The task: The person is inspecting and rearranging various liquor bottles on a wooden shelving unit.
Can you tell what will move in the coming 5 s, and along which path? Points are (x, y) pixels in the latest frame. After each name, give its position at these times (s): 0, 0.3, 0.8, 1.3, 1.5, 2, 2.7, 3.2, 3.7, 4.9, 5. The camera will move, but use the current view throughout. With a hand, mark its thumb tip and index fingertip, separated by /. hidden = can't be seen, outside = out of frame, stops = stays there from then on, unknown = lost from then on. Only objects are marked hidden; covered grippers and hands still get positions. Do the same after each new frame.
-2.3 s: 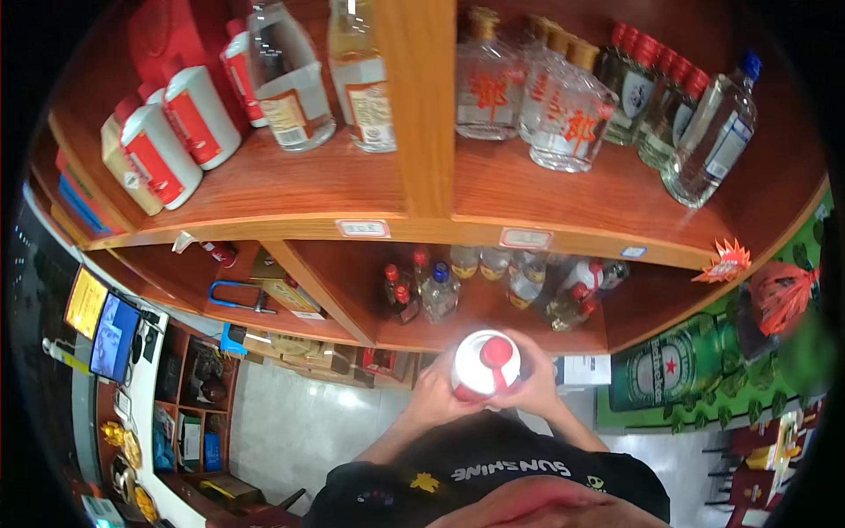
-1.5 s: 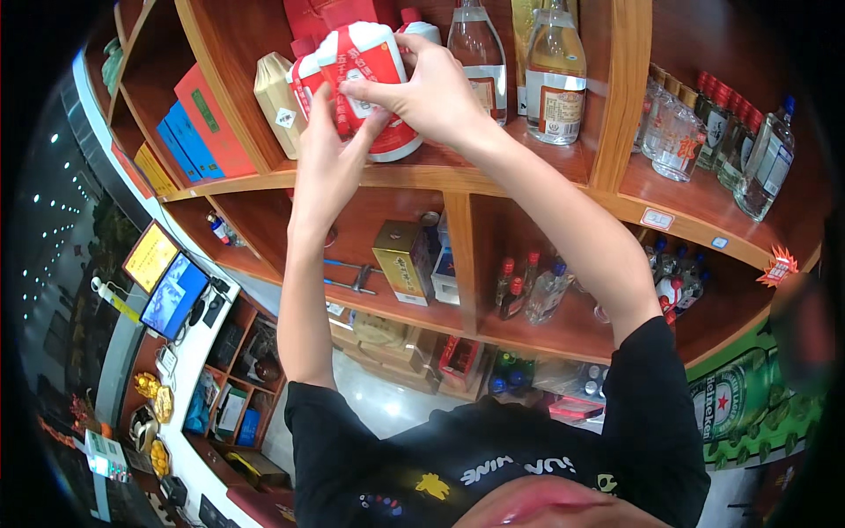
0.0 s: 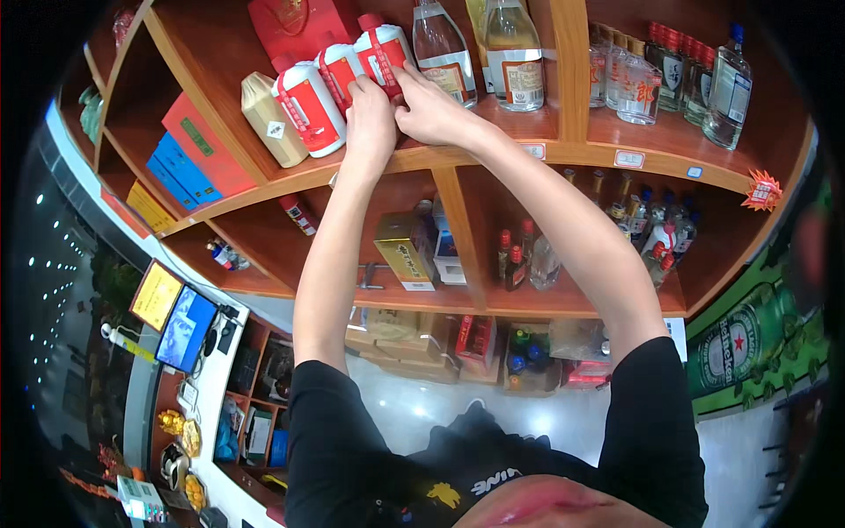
tall clear bottle with gold cap and yellow label: (442, 55) (442, 55) (448, 59) (436, 67) (419, 65) (477, 269) (601, 344) (583, 336) (564, 347) (624, 337) (620, 336)
left hand: (397, 98)/(370, 86) (401, 85)/(382, 63) (453, 63)/(432, 47) (450, 70)/(421, 58) (435, 76)/(397, 60) (535, 320)/(477, 242) (603, 346)/(600, 323) (581, 345)/(583, 318) (562, 320)/(590, 321) (612, 310)/(623, 305) (605, 314)/(615, 307)
right hand: (397, 105)/(399, 68) (417, 93)/(414, 60) (469, 88)/(478, 54) (448, 97)/(467, 62) (435, 102)/(454, 63) (521, 337)/(522, 251) (608, 383)/(612, 347) (584, 384)/(598, 347) (583, 401)/(544, 369) (642, 370)/(619, 344) (637, 369)/(616, 342)

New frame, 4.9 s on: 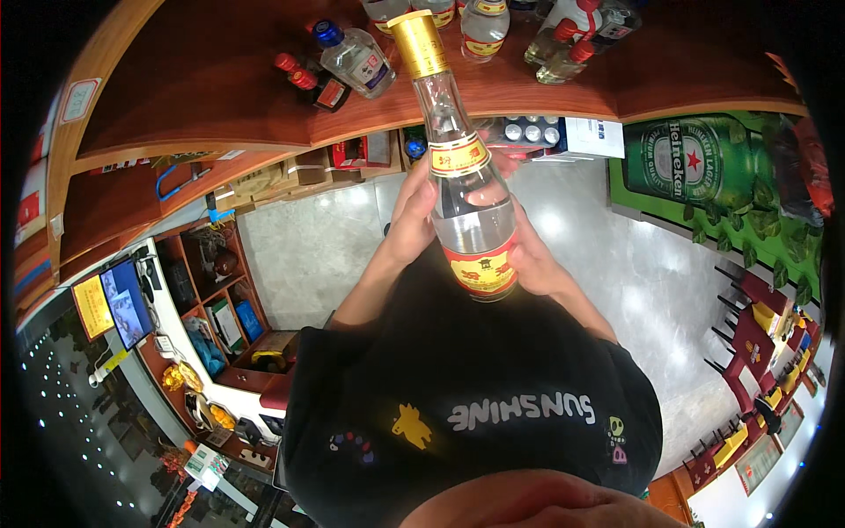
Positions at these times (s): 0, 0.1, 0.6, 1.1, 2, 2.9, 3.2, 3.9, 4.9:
tall clear bottle with gold cap and yellow label: (470, 201) (464, 197) (452, 134) (436, 99) (434, 42) (428, 23) (432, 23) stops
left hand: (422, 176)/(479, 130) (414, 180)/(466, 133) (441, 169)/(427, 115) (462, 132)/(438, 88) (464, 56)/(421, 35) (454, 47)/(410, 31) (460, 47)/(412, 29) (527, 100)/(533, 81) unknown
right hand: (508, 252)/(482, 186) (498, 252)/(476, 184) (475, 171)/(479, 128) (452, 150)/(481, 92) (461, 76)/(469, 48) (468, 70)/(467, 58) (497, 91)/(497, 78) (654, 108)/(656, 99) unknown

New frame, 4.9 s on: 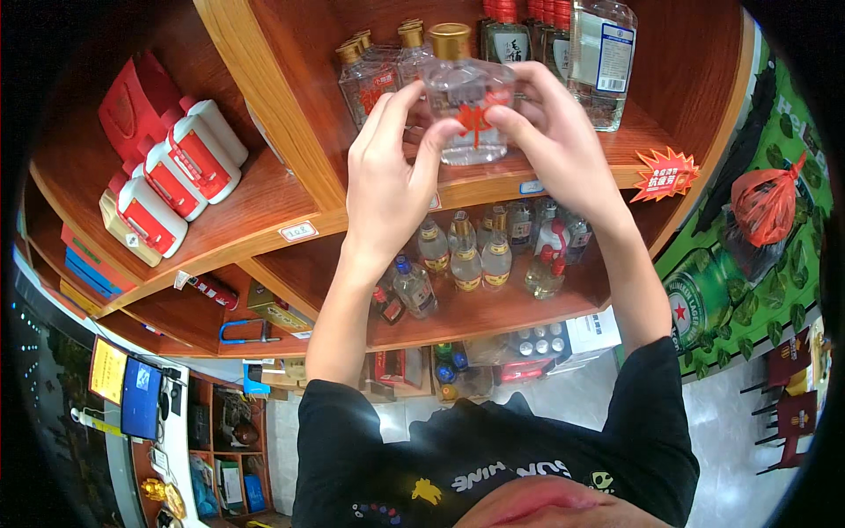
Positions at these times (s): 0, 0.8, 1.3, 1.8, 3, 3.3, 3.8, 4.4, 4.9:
small flat clear bottle with gold cap and red character: (469, 108) (517, 324) (515, 340) (506, 344) (494, 366) (492, 372) (489, 361) (499, 352) (494, 360)
left hand: (453, 127)/(425, 95) (501, 341)/(479, 296) (490, 356)/(474, 311) (484, 360)/(469, 319) (456, 367)/(477, 332) (439, 361)/(490, 336) (440, 346)/(492, 322) (492, 364)/(464, 309) (468, 363)/(461, 328)
right hand: (491, 113)/(493, 84) (536, 313)/(529, 280) (529, 331)/(531, 297) (520, 334)/(522, 302) (505, 357)/(508, 324) (502, 357)/(501, 327) (485, 359)/(502, 324) (499, 334)/(503, 312) (509, 320)/(491, 314)

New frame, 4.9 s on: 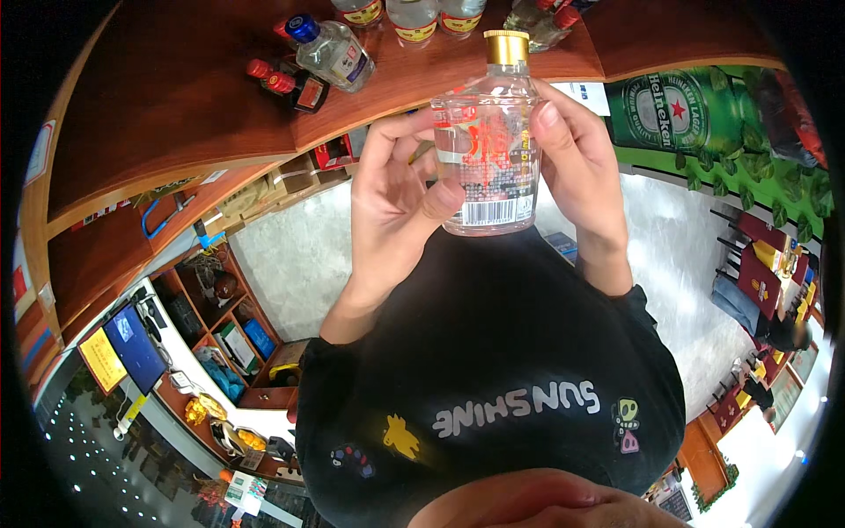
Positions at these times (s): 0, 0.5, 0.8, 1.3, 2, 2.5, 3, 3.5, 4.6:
small flat clear bottle with gold cap and red character: (488, 152) (495, 150) (491, 151) (494, 164) (541, 186) (577, 206) (511, 126) (443, 62) (426, 52)
left hand: (463, 186)/(433, 113) (469, 193)/(434, 110) (467, 192)/(429, 116) (461, 198)/(430, 126) (483, 200)/(487, 133) (507, 217)/(513, 153) (476, 136)/(480, 114) (440, 78)/(425, 60) (529, 52)/(516, 37)
right hand: (535, 103)/(487, 83) (541, 99)/(489, 81) (533, 99)/(482, 80) (541, 107)/(474, 80) (581, 168)/(486, 97) (603, 171)/(556, 133) (513, 137)/(497, 86) (447, 65)/(450, 37) (545, 44)/(553, 26)

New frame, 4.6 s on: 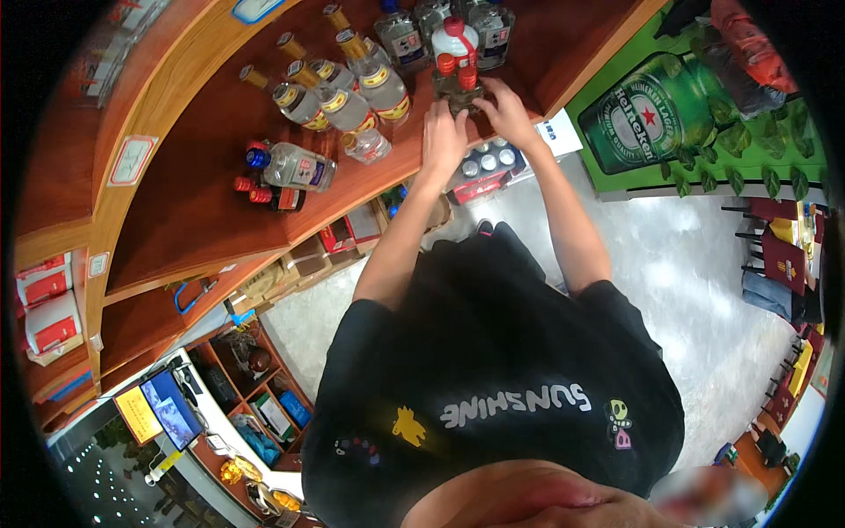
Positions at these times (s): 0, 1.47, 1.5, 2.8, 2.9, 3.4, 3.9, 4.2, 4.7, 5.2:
small flat bottle with red cap and shield label: (463, 94) (246, 380) (243, 383) (268, 375) (289, 365) (337, 362) (364, 336) (378, 331) (369, 365) (336, 380)
left hand: (463, 113)/(450, 103) (330, 368)/(308, 329) (326, 370)/(306, 331) (322, 358)/(323, 321) (330, 351)/(333, 315) (388, 314)/(393, 283) (367, 287)/(415, 254) (363, 284)/(413, 249) (362, 315)/(420, 269) (354, 329)/(430, 278)
right hand: (477, 100)/(480, 79) (334, 334)/(339, 306) (330, 335)/(335, 308) (365, 250)/(336, 231) (379, 240)/(339, 237) (410, 249)/(354, 257) (403, 280)/(378, 228) (413, 257)/(401, 231) (431, 279)/(413, 250) (445, 272)/(352, 258)

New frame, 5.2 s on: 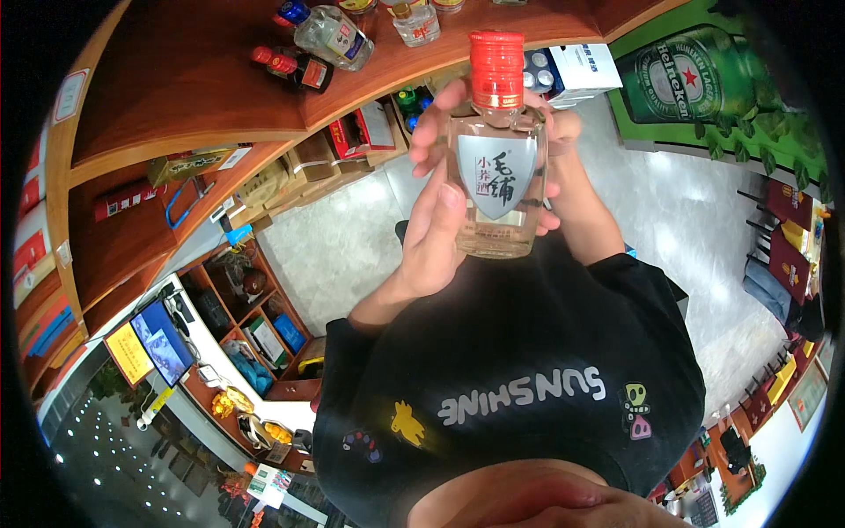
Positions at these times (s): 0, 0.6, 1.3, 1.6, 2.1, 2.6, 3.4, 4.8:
small flat bottle with red cap and shield label: (496, 169) (450, 101) (379, 60) (379, 44) (377, 31) (386, 33) hidden hidden
left hand: (426, 177)/(510, 144) (418, 106)/(459, 94) (381, 71)/(371, 66) (389, 70)/(377, 61) (384, 62)/(367, 50) (401, 76)/(373, 58) (39, 221)/(33, 265) (368, 218)/(270, 155)
right hand: (559, 118)/(422, 97) (457, 87)/(445, 49) (377, 65)/(375, 33) (381, 54)/(385, 17) (376, 41)/(378, 6) (390, 45)/(391, 3) unknown

